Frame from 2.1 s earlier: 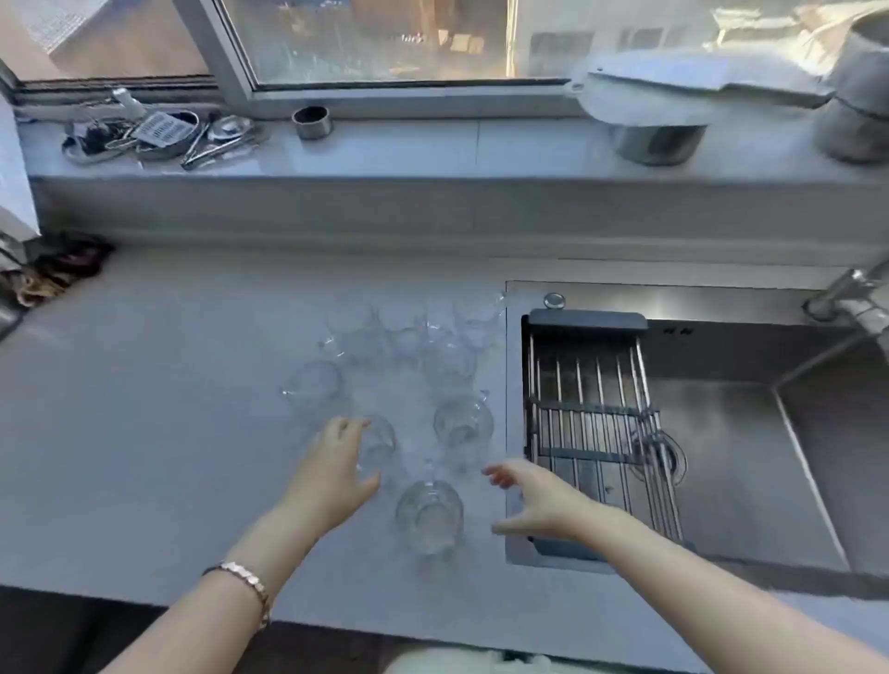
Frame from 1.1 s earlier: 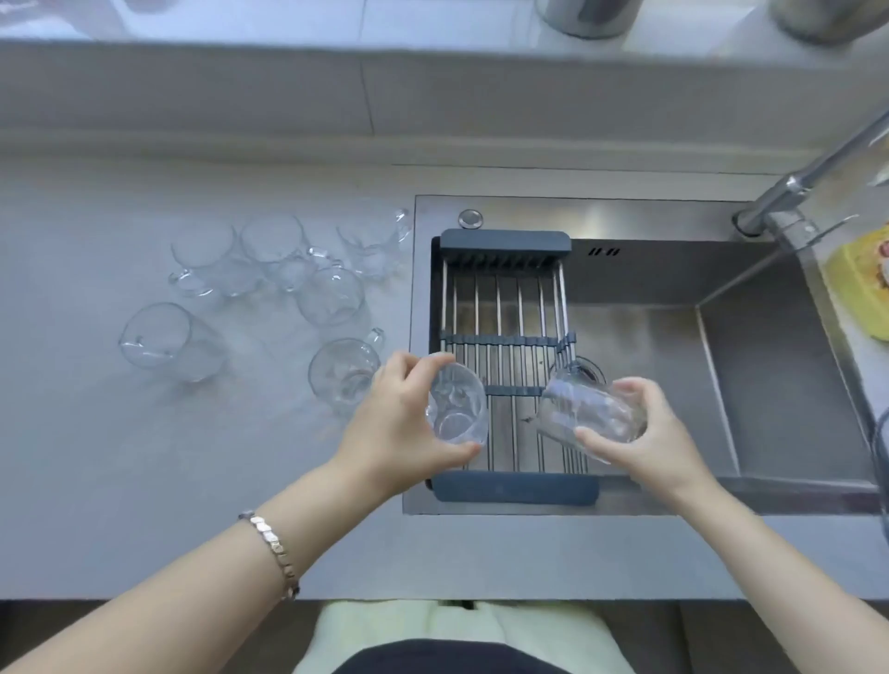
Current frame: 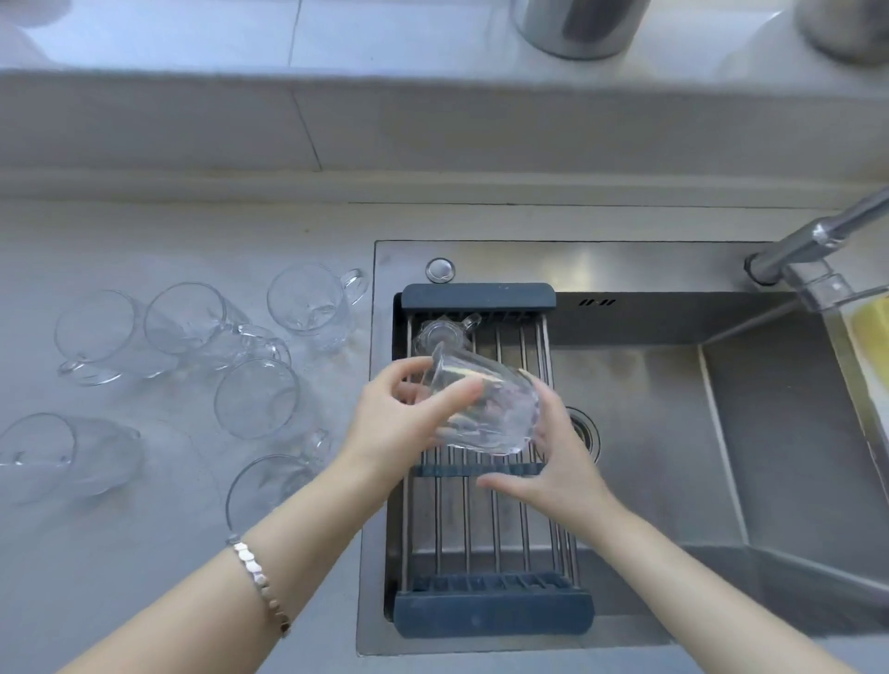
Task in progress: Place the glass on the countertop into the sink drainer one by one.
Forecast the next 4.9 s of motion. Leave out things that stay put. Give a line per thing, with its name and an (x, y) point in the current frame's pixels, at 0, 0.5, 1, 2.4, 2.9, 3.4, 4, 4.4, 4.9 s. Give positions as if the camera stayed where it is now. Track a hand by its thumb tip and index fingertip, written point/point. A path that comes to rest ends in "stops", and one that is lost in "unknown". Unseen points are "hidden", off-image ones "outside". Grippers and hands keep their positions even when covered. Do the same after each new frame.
clear glass mug: (483, 403) (528, 377) (509, 342) stops
clear glass mug: (258, 396) (258, 396) (258, 396) (350, 473) (517, 457) (506, 397) stops
clear glass mug: (310, 304) (310, 304) (310, 304) (310, 304) (310, 304) (310, 304) (313, 302) (363, 380) (502, 529)
clear glass mug: (195, 325) (195, 325) (195, 325) (195, 325) (195, 325) (195, 325) (216, 344) (231, 357) (343, 509)
left hand: (483, 386)/(444, 359) (459, 399)/(451, 393) (309, 416)/(245, 346) (386, 509)/(335, 419) (464, 459)/(433, 432) (361, 474)/(365, 459) (247, 339)/(214, 245) (247, 389)/(239, 312) (356, 533)/(349, 441)
right hand: (471, 482)/(509, 373) (501, 391)/(541, 343) (380, 464)/(388, 405) (433, 505)/(444, 411) (507, 503)/(536, 426) (479, 409)/(533, 396) (292, 349)/(330, 270) (334, 436)/(358, 350) (499, 511)/(505, 514)

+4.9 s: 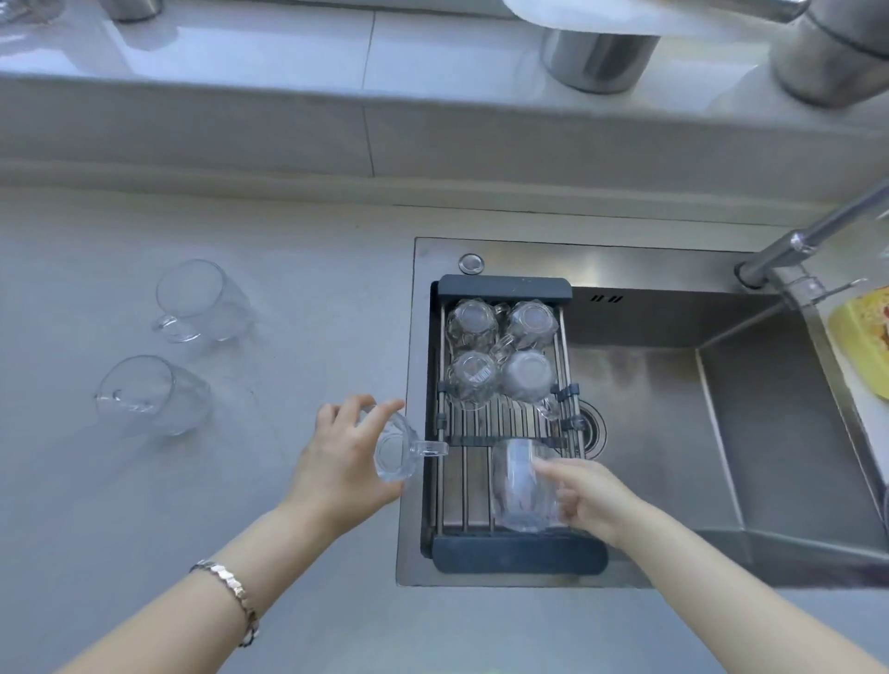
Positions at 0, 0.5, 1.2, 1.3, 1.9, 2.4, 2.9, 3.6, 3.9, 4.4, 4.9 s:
clear glass mug: (525, 484) (480, 467) (472, 461) (476, 452) (472, 435) stops
clear glass mug: (394, 447) (370, 450) (366, 457) (365, 458) (382, 460) (573, 478) (521, 453) (526, 443) (528, 438) (531, 431) (531, 431)
tall clear glass mug: (203, 300) (203, 300) (203, 300) (203, 300) (203, 300) (203, 300) (203, 300) (203, 300) (203, 301) (436, 470) (486, 503)
tall clear glass mug: (153, 396) (153, 396) (153, 396) (153, 396) (153, 396) (153, 396) (153, 396) (176, 392) (169, 389) (228, 438) (352, 507)
left hand: (405, 468)/(401, 391) (383, 475)/(378, 398) (379, 482)/(371, 403) (378, 483)/(371, 403) (399, 486)/(387, 403) (486, 465)/(477, 427) (384, 478)/(391, 467) (185, 416)/(151, 356) (176, 402)/(138, 342) (251, 464)/(207, 398) (383, 544)/(334, 462)
right hand: (523, 466)/(527, 473) (507, 468)/(505, 471) (482, 430)/(515, 472) (491, 417)/(515, 465) (478, 456)/(494, 436) (548, 509)/(566, 444) (521, 477)/(535, 422) (224, 356)/(255, 279) (194, 338)/(226, 278) (412, 470)/(454, 423) (467, 493)/(513, 461)

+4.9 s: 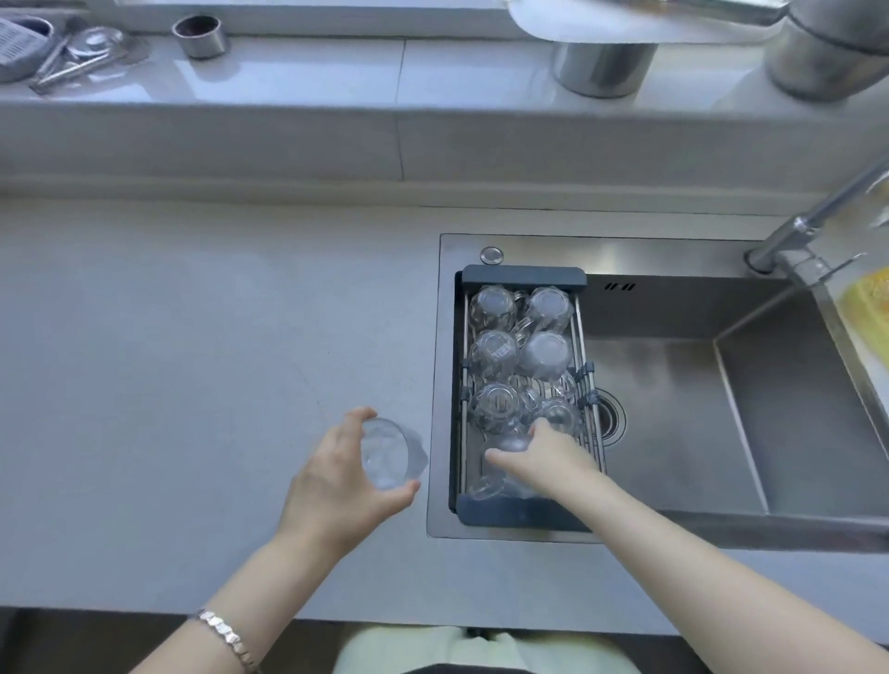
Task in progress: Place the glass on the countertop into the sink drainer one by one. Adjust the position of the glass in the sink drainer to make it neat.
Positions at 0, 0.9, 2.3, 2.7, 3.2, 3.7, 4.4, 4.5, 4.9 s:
clear glass mug: (547, 310) (547, 310) (547, 310) (547, 310) (547, 310) (542, 309) (570, 286) (558, 291) (553, 295)
tall clear glass mug: (389, 453) (589, 463) (557, 451) (560, 453) (564, 462) stops
left hand: (418, 477)/(375, 408) (537, 450)/(525, 437) (492, 468)/(517, 428) (497, 467)/(516, 429) (490, 419)/(497, 414) (501, 312)/(508, 279) stops
right hand: (491, 449)/(533, 427) (585, 504)/(589, 431) (546, 506)/(557, 449) (544, 501)/(556, 441) (570, 420)/(574, 409) (538, 319)/(531, 292) (618, 297)/(565, 278) (609, 295)/(559, 289) (569, 297)/(529, 301)

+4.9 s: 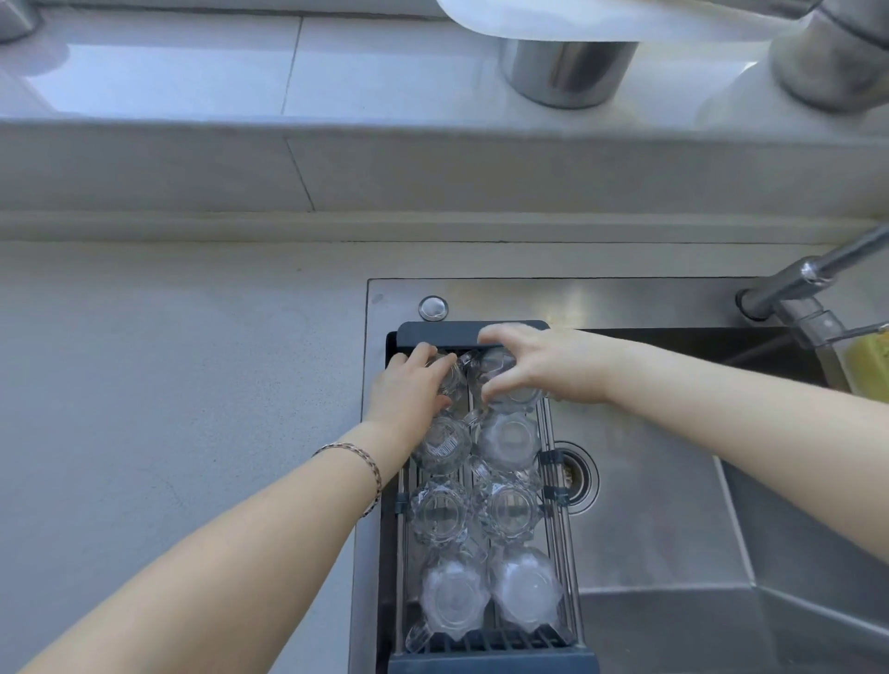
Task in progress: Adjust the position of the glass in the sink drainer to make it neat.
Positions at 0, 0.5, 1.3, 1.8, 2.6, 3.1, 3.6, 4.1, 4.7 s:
left hand: (448, 391)/(451, 343) (450, 390)/(451, 344) (449, 390)/(451, 345) (448, 391)/(450, 346) (447, 391)/(450, 346) (460, 456)/(444, 394) (464, 452)/(433, 404) (463, 454)/(436, 403) (426, 456)/(423, 415)
right hand: (528, 378)/(478, 385) (478, 402)/(493, 356) (511, 393)/(478, 351) (469, 391)/(508, 349) (485, 400)/(505, 353) (479, 454)/(524, 408) (509, 472)/(513, 396) (530, 461)/(479, 420) (487, 460)/(520, 420)

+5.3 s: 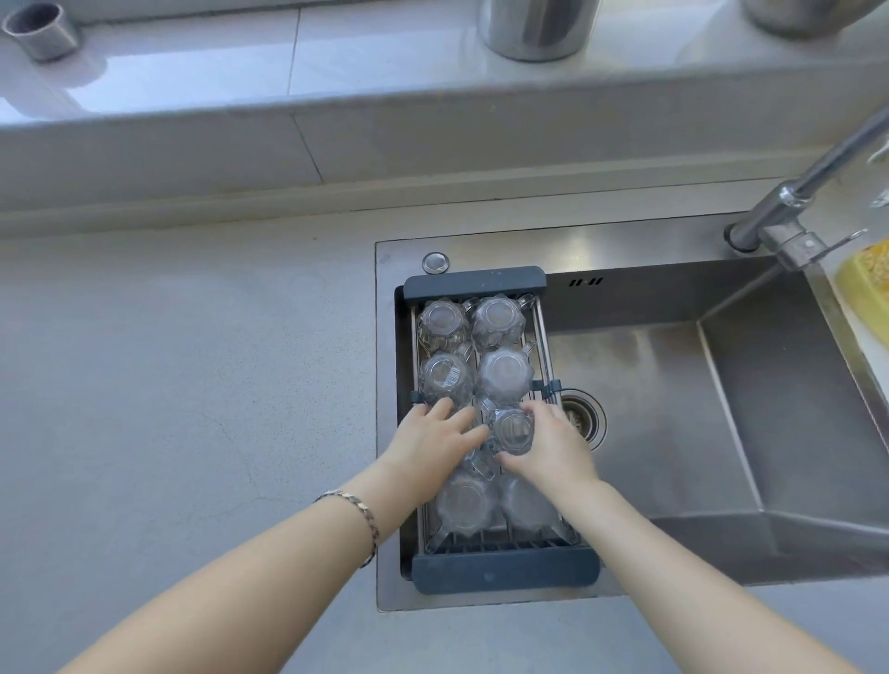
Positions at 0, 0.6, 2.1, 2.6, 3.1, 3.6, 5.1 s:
clear glass mug: (511, 428) (586, 412) (514, 425) stops
tall clear glass mug: (528, 502) (528, 502) (528, 502) (528, 502) (526, 492) (530, 487) (568, 502)
left hand: (438, 453)/(482, 417) (474, 474)/(483, 411) (471, 458)/(453, 416) (476, 454)/(457, 399) (455, 518)/(495, 473) (455, 514)/(484, 475) (476, 535)/(454, 483)
right hand: (494, 450)/(518, 401) (560, 439)/(602, 380) (487, 408)/(532, 424) (512, 437)/(543, 416) (505, 517)/(537, 460) (513, 521)/(536, 456) (580, 533)/(551, 451)

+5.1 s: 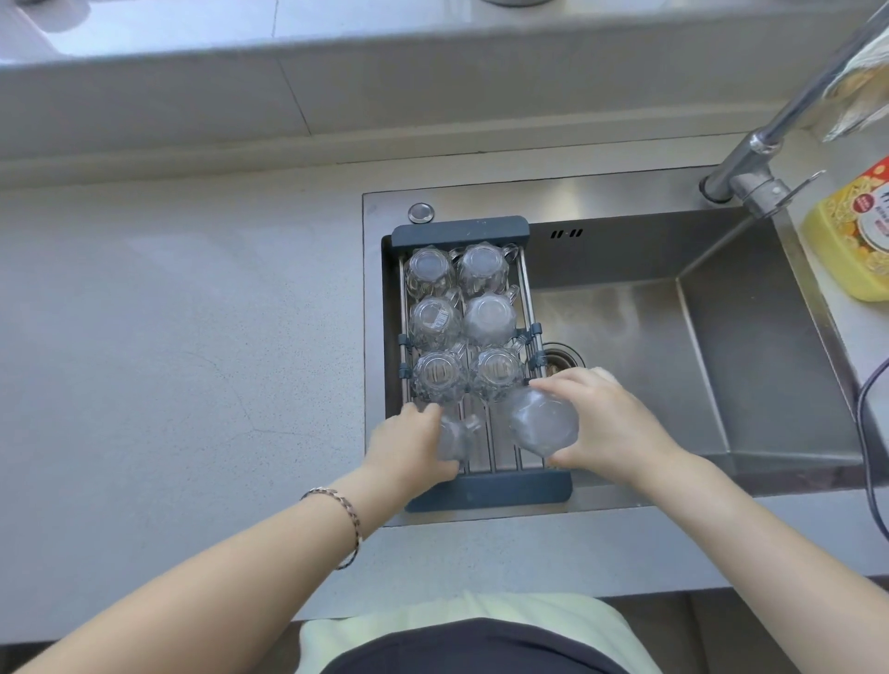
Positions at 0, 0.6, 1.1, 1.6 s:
tall clear glass mug: (539, 420) (502, 443) (499, 432) (499, 432)
left hand: (456, 459)/(438, 416) (469, 449)/(424, 416) (452, 450)/(428, 416) (459, 402)/(450, 356)
right hand: (549, 448)/(525, 378) (531, 434)/(473, 424) (484, 456)/(515, 415) (500, 374)/(519, 346)

